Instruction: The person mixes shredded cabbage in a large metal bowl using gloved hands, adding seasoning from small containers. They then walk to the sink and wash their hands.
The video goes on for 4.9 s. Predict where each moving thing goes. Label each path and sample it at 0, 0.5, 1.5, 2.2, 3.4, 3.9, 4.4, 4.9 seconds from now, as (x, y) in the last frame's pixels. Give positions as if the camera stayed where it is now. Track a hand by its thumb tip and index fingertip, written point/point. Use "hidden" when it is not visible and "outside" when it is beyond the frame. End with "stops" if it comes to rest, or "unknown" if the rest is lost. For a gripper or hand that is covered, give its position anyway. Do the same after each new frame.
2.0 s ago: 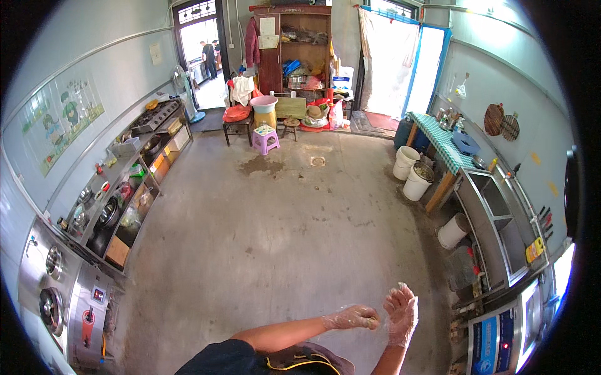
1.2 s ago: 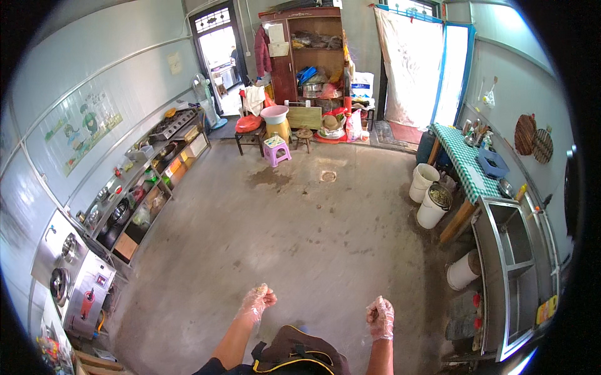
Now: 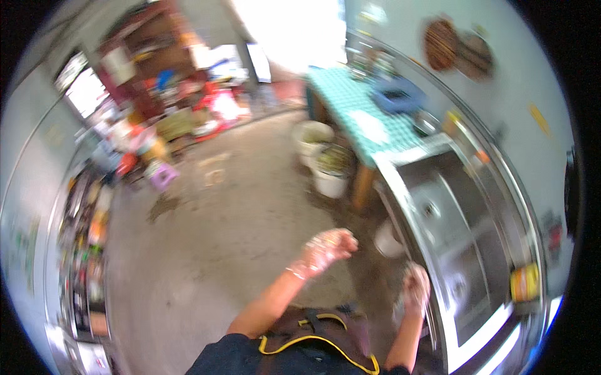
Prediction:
left hand: (336, 235)/(347, 235) (415, 197)/(424, 205) (449, 198)/(454, 192) (450, 207)/(443, 208) (448, 210)/(453, 207) (451, 199)/(449, 202) (446, 181)/(454, 194) (442, 170)/(448, 190)
right hand: (417, 269)/(413, 268) (474, 237)/(468, 239) (476, 165)/(482, 159) (483, 178)/(487, 174) (445, 222)/(444, 224) (443, 214)/(442, 215) (439, 217)/(439, 218) (440, 209)/(438, 209)

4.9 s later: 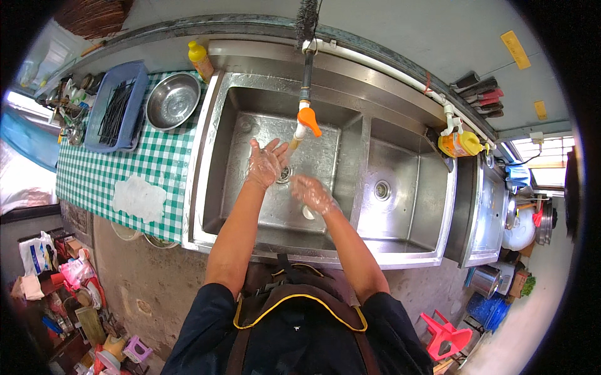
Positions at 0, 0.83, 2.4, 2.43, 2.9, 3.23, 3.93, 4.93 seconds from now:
left hand: (251, 139)/(280, 140) (293, 147)/(295, 145) (252, 172)/(258, 173) (251, 172)/(258, 172) (246, 166)/(262, 164) (246, 165)/(262, 163) (239, 152)/(272, 147) (246, 145)/(276, 138)
right hand: (294, 186)/(292, 182) (301, 160)/(299, 162) (298, 127)/(285, 128) (299, 126)/(284, 126) (300, 119)/(279, 113) (295, 126)/(280, 123) (316, 146)/(299, 143) (313, 136)/(281, 135)

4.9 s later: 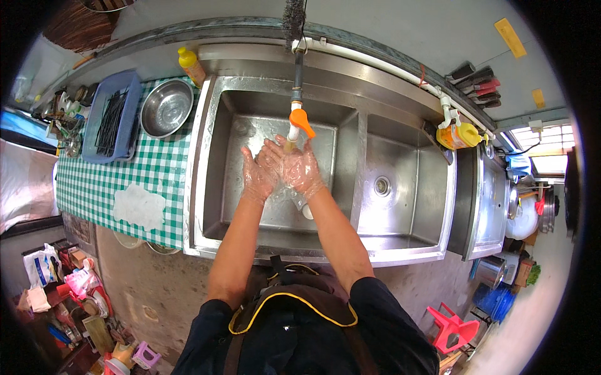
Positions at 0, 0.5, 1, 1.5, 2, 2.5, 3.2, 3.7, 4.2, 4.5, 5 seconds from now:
orange faucet handle: (300, 120) (300, 120) (300, 120) (300, 120) (297, 121) (287, 118) (302, 125) stops
left hand: (242, 148)/(271, 140) (277, 151)/(299, 153) (292, 153)/(302, 152) (280, 169)/(304, 166) (279, 188)/(278, 187) (281, 189)/(284, 185) (265, 180)/(274, 181) (255, 188)/(261, 186) (266, 207)/(258, 200) (264, 195)/(263, 192) (350, 221)/(351, 219)
right hand: (308, 136)/(276, 137) (286, 155)/(282, 148) (296, 165)/(287, 162) (300, 155)/(298, 149) (308, 145)/(311, 137) (282, 148)/(286, 143) (308, 185)/(295, 181) (298, 185)/(283, 179) (282, 209)/(285, 207) (291, 207)/(283, 193) (379, 236)/(370, 230)

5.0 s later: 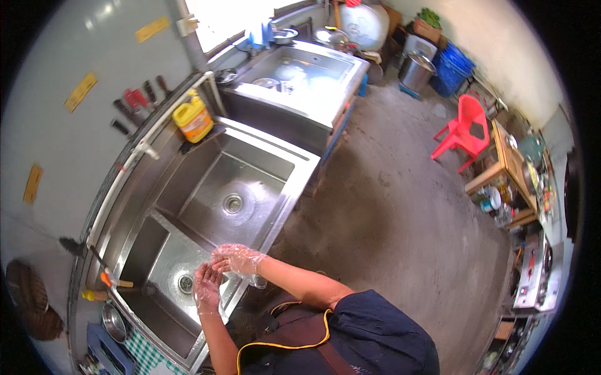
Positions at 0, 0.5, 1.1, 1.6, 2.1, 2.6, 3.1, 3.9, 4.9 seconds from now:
left hand: (195, 271)/(205, 265) (236, 214)/(244, 216) (242, 195)/(242, 199) (256, 202)/(256, 208) (264, 189)/(263, 196) (243, 167)/(248, 165) (228, 178)/(245, 175) (231, 171)/(245, 170) (238, 188)/(248, 177)
right hand: (218, 251)/(214, 255) (339, 209)/(336, 212) (353, 148)/(351, 154) (336, 134)/(332, 134) (328, 138)/(324, 139) (354, 131)/(357, 135) (260, 164)/(257, 163) (247, 162)/(247, 164) (257, 171)/(254, 176)

